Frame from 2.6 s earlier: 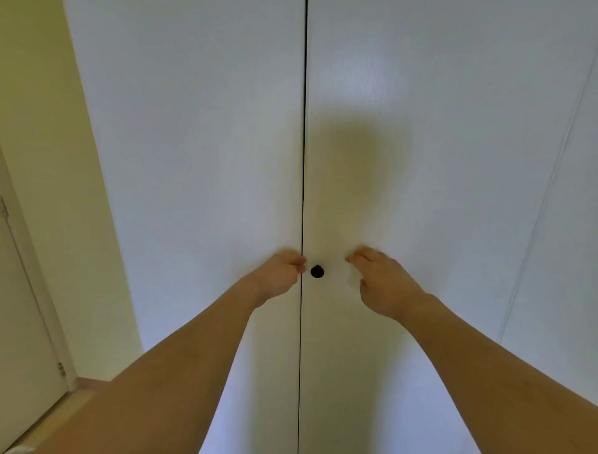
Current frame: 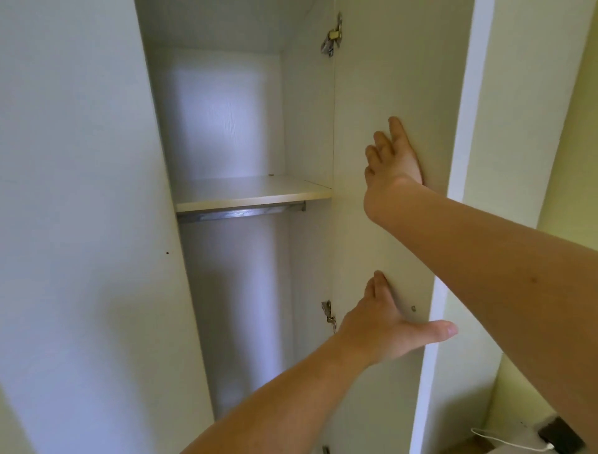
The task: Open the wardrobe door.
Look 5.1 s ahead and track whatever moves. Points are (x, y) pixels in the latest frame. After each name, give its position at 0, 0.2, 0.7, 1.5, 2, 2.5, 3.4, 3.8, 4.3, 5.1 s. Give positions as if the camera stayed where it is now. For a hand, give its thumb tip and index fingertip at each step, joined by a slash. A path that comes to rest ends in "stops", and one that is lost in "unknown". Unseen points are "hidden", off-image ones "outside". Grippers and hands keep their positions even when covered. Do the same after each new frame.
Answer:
white wardrobe door with black knob: (392, 239) (406, 241) (408, 239) (331, 200) (331, 200) hidden hidden hidden hidden hidden
white wardrobe door without knob: (89, 239) (89, 239) (89, 239) (89, 239) (60, 257) outside outside outside outside outside
left hand: (460, 330)/(402, 275) (489, 324)/(399, 265) (396, 320)/(365, 271) (183, 287)/(190, 263) (151, 308)/(131, 303) (51, 354)/outside outside outside outside unknown
right hand: (385, 200)/(364, 160) (394, 206)/(378, 171) (358, 203)/(344, 178) (177, 188)/(168, 188) (121, 180)/(125, 198) outside/(15, 233) outside outside outside unknown

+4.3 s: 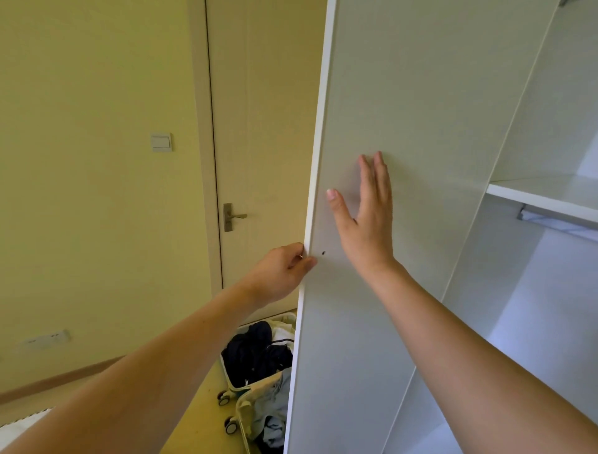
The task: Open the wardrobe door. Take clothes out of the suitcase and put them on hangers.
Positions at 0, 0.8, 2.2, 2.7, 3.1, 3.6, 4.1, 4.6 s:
white wardrobe door without knob: (397, 239) (349, 368) stops
gray button-up shirt: (271, 410) (271, 410) (271, 410) (271, 410) (271, 410) (271, 410) (271, 410) (300, 395)
left hand: (316, 256)/(306, 268) (174, 320)/(171, 311) (125, 328)/(119, 329) (193, 294)/(192, 293) (246, 303)/(247, 303) (271, 381)/(274, 382) (277, 407)/(280, 409) (292, 398)/(291, 402)
right hand: (333, 185)/(363, 154) (210, 273)/(217, 229) (170, 314)/(175, 290) (216, 305)/(225, 294) (269, 315)/(281, 310) (295, 387)/(300, 385) (298, 425)/(305, 420) (306, 425)/(316, 415)

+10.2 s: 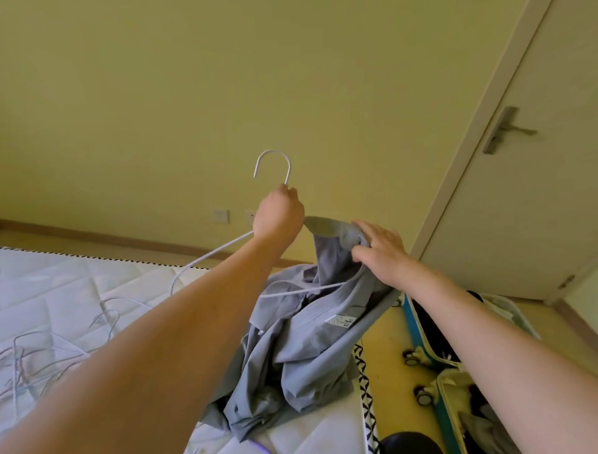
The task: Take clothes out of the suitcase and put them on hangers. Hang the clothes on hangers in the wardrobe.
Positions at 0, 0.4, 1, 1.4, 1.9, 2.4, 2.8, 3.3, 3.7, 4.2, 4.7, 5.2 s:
gray button-up shirt: (304, 332) (321, 333) (350, 333) (339, 331) (337, 321) (336, 327) (350, 327) (366, 300) (439, 238) outside hidden hidden
white wire hanger: (266, 257) (314, 245) (365, 226) (392, 238) (403, 246) (408, 265) (415, 273) (439, 209) (541, 105) hidden hidden hidden
left hand: (287, 192)/(290, 201) (296, 226)/(292, 209) (312, 278)/(311, 282) (300, 227)/(304, 234) (299, 211)/(304, 208) (294, 209)/(298, 204) (316, 196)/(328, 196) (350, 182)/(355, 170) (458, 80)/(432, 89) unknown
right hand: (351, 247)/(349, 222) (379, 240)/(387, 240) (420, 246)/(429, 255) (450, 275)/(455, 289) (458, 286)/(456, 292) (422, 241)/(437, 272) (422, 249)/(443, 274) (460, 163)/(473, 190) (559, 107)/(551, 90) unknown

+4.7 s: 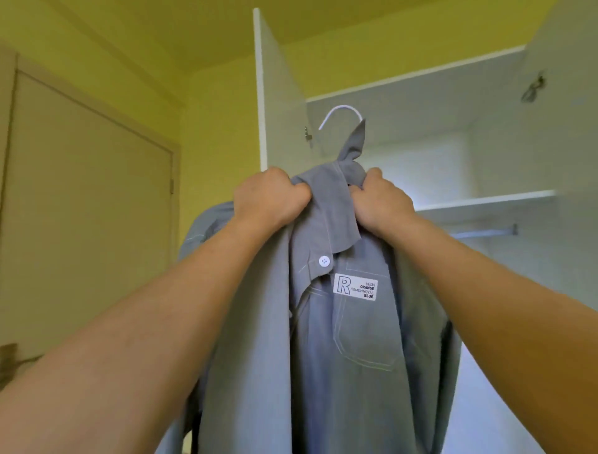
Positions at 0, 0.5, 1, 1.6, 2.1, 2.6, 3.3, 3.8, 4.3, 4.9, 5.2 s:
gray button-up shirt: (322, 323) (462, 360) (436, 343) (402, 313) (377, 315) (355, 309) (343, 322) (341, 317) stops
white wire hanger: (332, 197) (450, 266) (424, 274) (388, 241) (365, 247) (347, 249) (338, 260) stops
left hand: (294, 182)/(281, 196) (416, 259)/(406, 259) (400, 261)/(402, 267) (376, 263)/(380, 264) (351, 268)/(355, 266) (337, 259)/(335, 257) (335, 268)/(335, 270) (332, 275)/(330, 277) (329, 277)/(330, 281) (330, 278)/(333, 280) (335, 273)/(332, 280)
right hand: (355, 182)/(365, 185) (459, 263)/(452, 263) (428, 284)/(421, 280) (396, 255)/(392, 259) (368, 261)/(362, 265) (347, 261)/(348, 257) (333, 268)/(334, 269) (333, 266)/(334, 270) (336, 259)/(334, 269) (348, 271)/(349, 283) (349, 274)/(349, 285)

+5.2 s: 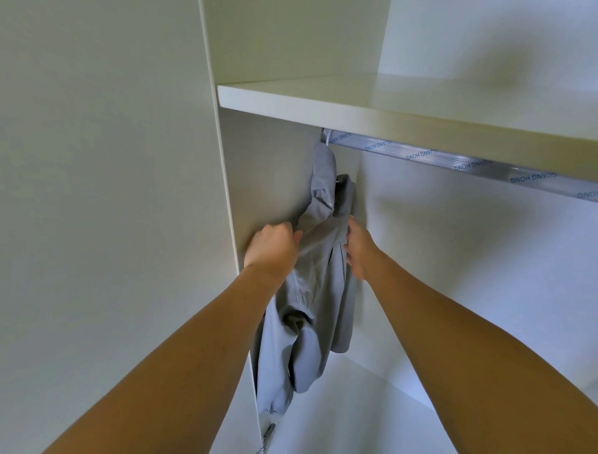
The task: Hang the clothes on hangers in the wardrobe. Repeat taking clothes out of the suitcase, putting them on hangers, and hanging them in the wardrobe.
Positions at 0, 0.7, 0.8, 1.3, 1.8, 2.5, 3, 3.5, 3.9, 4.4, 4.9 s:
gray T-shirt with cartoon print: hidden hidden hidden hidden (173, 416) (173, 416) (173, 416) (173, 416) (174, 420) (91, 444) outside
left hand: (297, 228)/(287, 241) (267, 350)/(258, 314) (248, 391)/(241, 351) outside outside outside (46, 401)/(46, 404) (158, 414)/(155, 411) (157, 409)/(156, 413) (76, 425)/(77, 434) outside
right hand: (347, 217)/(346, 227) (318, 325)/(337, 311) (299, 362)/(320, 339) outside outside outside (90, 426)/(94, 417) (186, 407)/(198, 399) (195, 390)/(202, 395) (131, 400)/(124, 404) outside

